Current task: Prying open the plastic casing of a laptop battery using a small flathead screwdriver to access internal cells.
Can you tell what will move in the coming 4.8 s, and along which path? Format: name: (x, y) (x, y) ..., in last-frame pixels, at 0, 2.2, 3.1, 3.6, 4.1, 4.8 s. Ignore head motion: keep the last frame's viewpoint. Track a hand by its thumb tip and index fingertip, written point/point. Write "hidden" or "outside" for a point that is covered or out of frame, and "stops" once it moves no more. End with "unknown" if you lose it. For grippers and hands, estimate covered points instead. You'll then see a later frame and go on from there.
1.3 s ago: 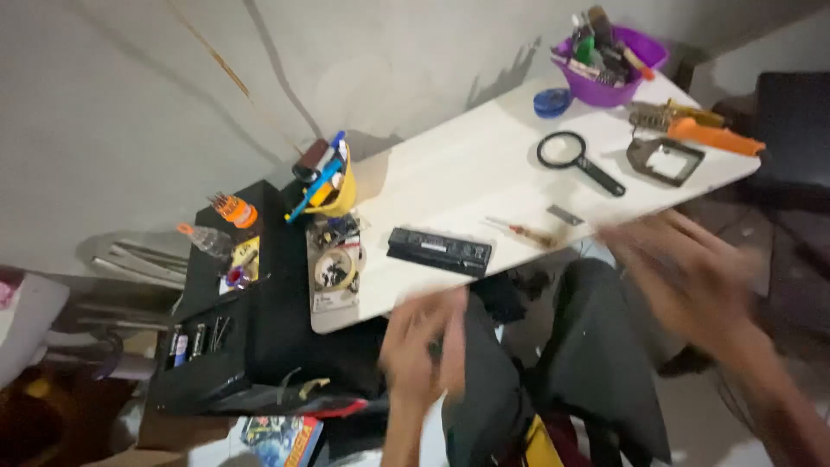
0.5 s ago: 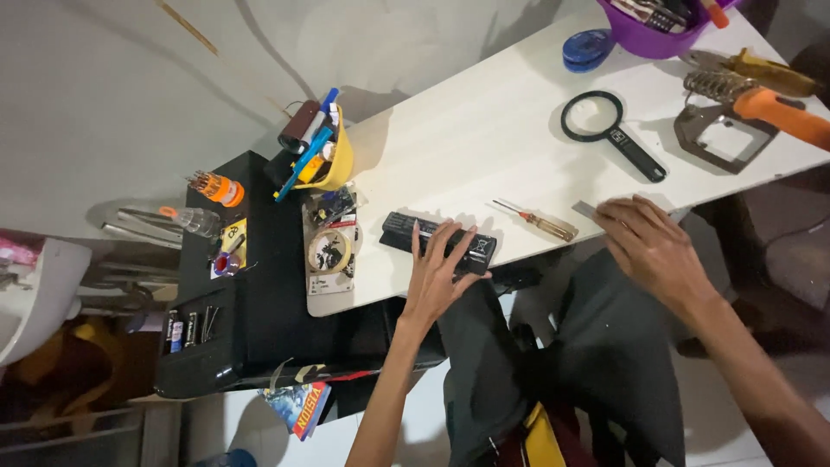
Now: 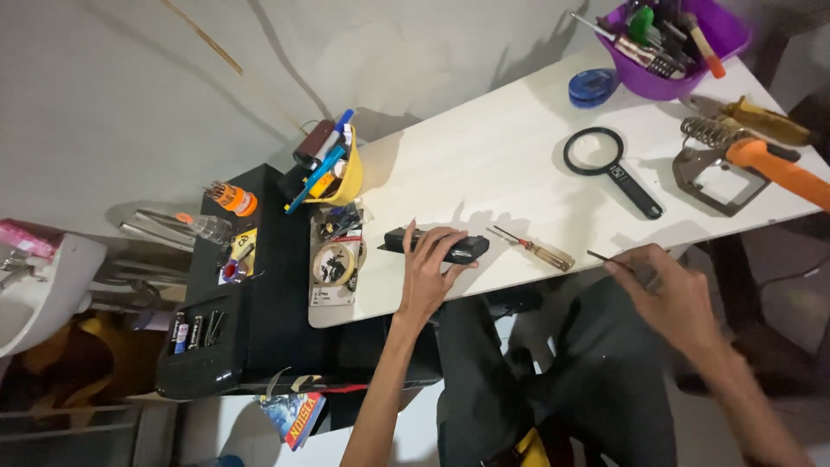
black laptop battery: (436, 245) (433, 249) (448, 254) (433, 266) stops
thin flat metal blade: (606, 259) hidden hidden hidden (525, 252) (492, 258)
left hand: (477, 261)/(466, 234) (481, 263)/(479, 263) (504, 301)/(494, 263) (491, 297)/(477, 263) (489, 293)/(474, 260) (486, 285)/(471, 254)

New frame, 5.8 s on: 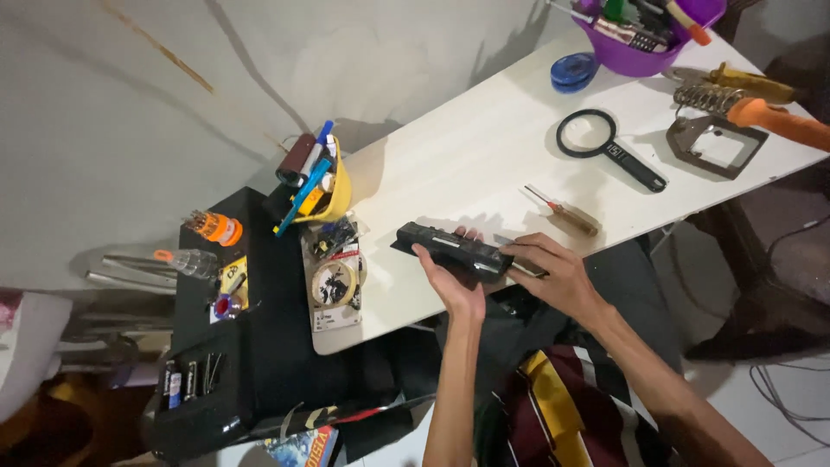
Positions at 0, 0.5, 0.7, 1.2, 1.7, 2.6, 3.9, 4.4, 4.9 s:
black laptop battery: (453, 252) (443, 210) (441, 215) (441, 217) (441, 220) (437, 222) stops
thin flat metal blade: (508, 243) (517, 222) (511, 222) (509, 241) (508, 250) (492, 248) hidden hidden (490, 254)
left hand: (417, 244)/(447, 226) (415, 200)/(444, 195) (409, 203)/(447, 200) (406, 205)/(452, 206) (411, 214)/(447, 206) (416, 214)/(433, 198) (413, 219)/(426, 197) stops
right hand: (503, 264)/(498, 245) (517, 229)/(513, 205) (516, 228)/(512, 210) (513, 241)/(510, 221) (504, 250)/(497, 240) (495, 249)/(483, 243) (500, 250)/(483, 246) (496, 252)/(480, 247) (493, 255)/(482, 245)

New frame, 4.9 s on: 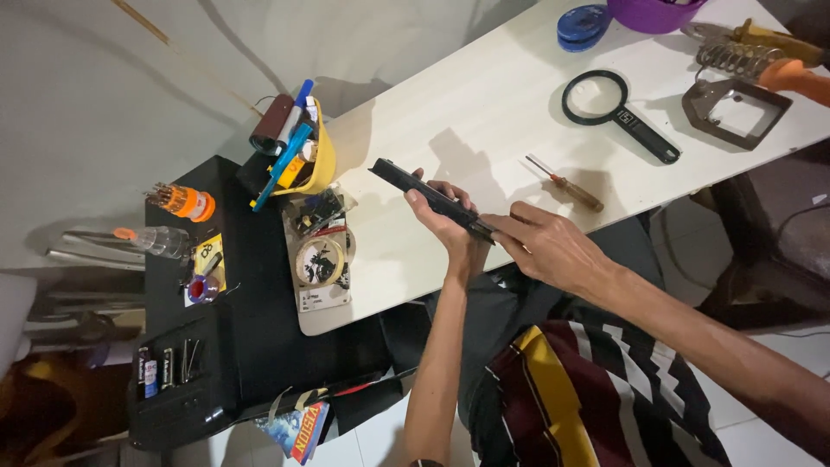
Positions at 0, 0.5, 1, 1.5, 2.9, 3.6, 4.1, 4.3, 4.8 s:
right hand: (498, 235)/(486, 224) (497, 232)/(482, 222) (498, 232)/(484, 225) (501, 228)/(485, 227) (499, 229)/(489, 225) (507, 236)/(481, 225) (514, 245)/(491, 232) (517, 246)/(495, 234) (524, 249)/(501, 237)

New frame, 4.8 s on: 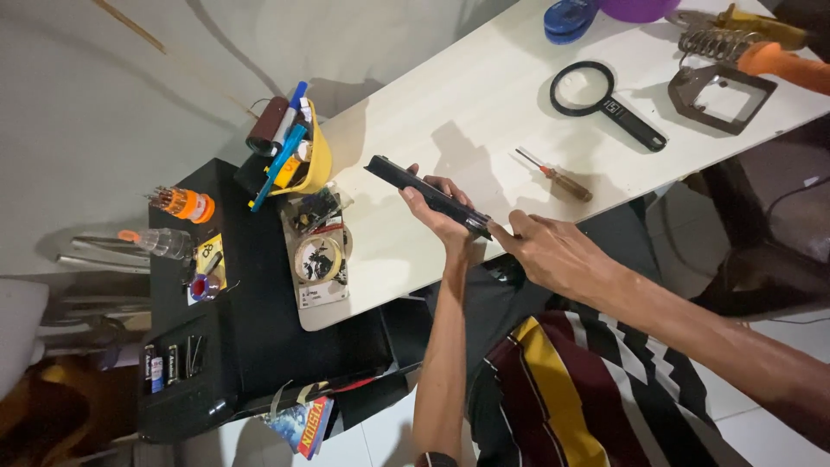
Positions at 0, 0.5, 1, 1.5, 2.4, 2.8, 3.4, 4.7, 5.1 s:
right hand: (515, 242)/(493, 231) (514, 232)/(500, 223) (494, 230)/(484, 227) (495, 227)/(477, 224) (493, 229)/(474, 221) (498, 236)/(478, 224) (508, 243)/(486, 229) (490, 230)/(476, 222) (490, 230)/(473, 220)

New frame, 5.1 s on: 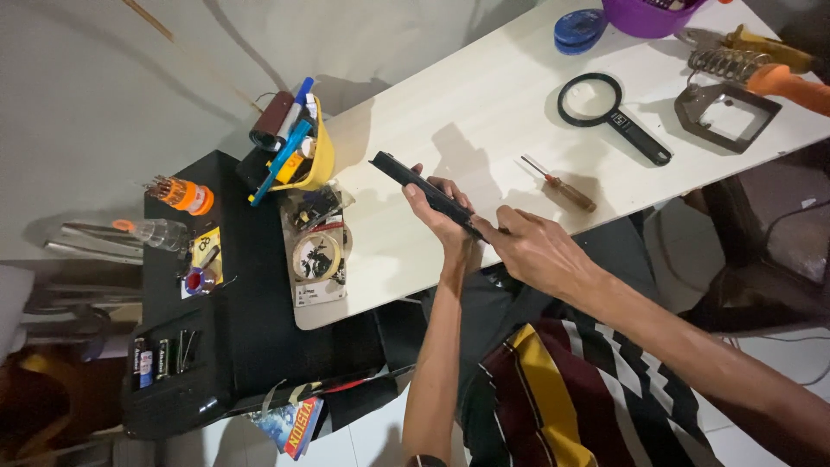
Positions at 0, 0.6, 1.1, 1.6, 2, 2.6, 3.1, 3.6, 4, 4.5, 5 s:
right hand: (495, 235)/(478, 224) (506, 245)/(486, 231) (521, 251)/(502, 237) (500, 237)/(486, 227) (494, 235)/(480, 227) (507, 246)/(486, 230) (512, 255)/(492, 235) (515, 260)/(494, 236) (529, 253)/(511, 236) (498, 237)/(480, 227) (498, 237)/(476, 226)

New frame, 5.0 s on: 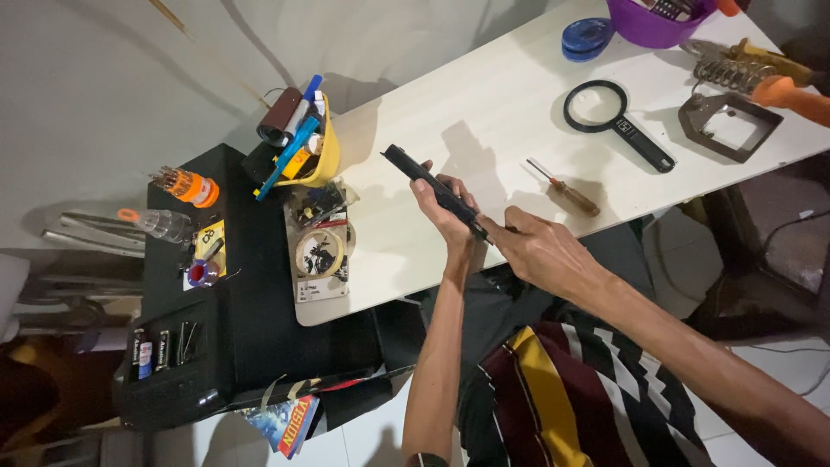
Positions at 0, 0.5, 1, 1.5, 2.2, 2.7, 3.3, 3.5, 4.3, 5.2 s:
thin flat metal blade: (503, 227) hidden hidden hidden (509, 232) (505, 228) hidden hidden hidden (525, 248)
right hand: (505, 238)/(483, 226) (505, 241)/(486, 227) (514, 250)/(494, 235) (528, 267)/(509, 247) (506, 237)/(487, 227) (504, 236)/(484, 226) (501, 239)/(481, 223) (507, 242)/(484, 226) (513, 257)/(497, 235) (514, 250)/(511, 244)

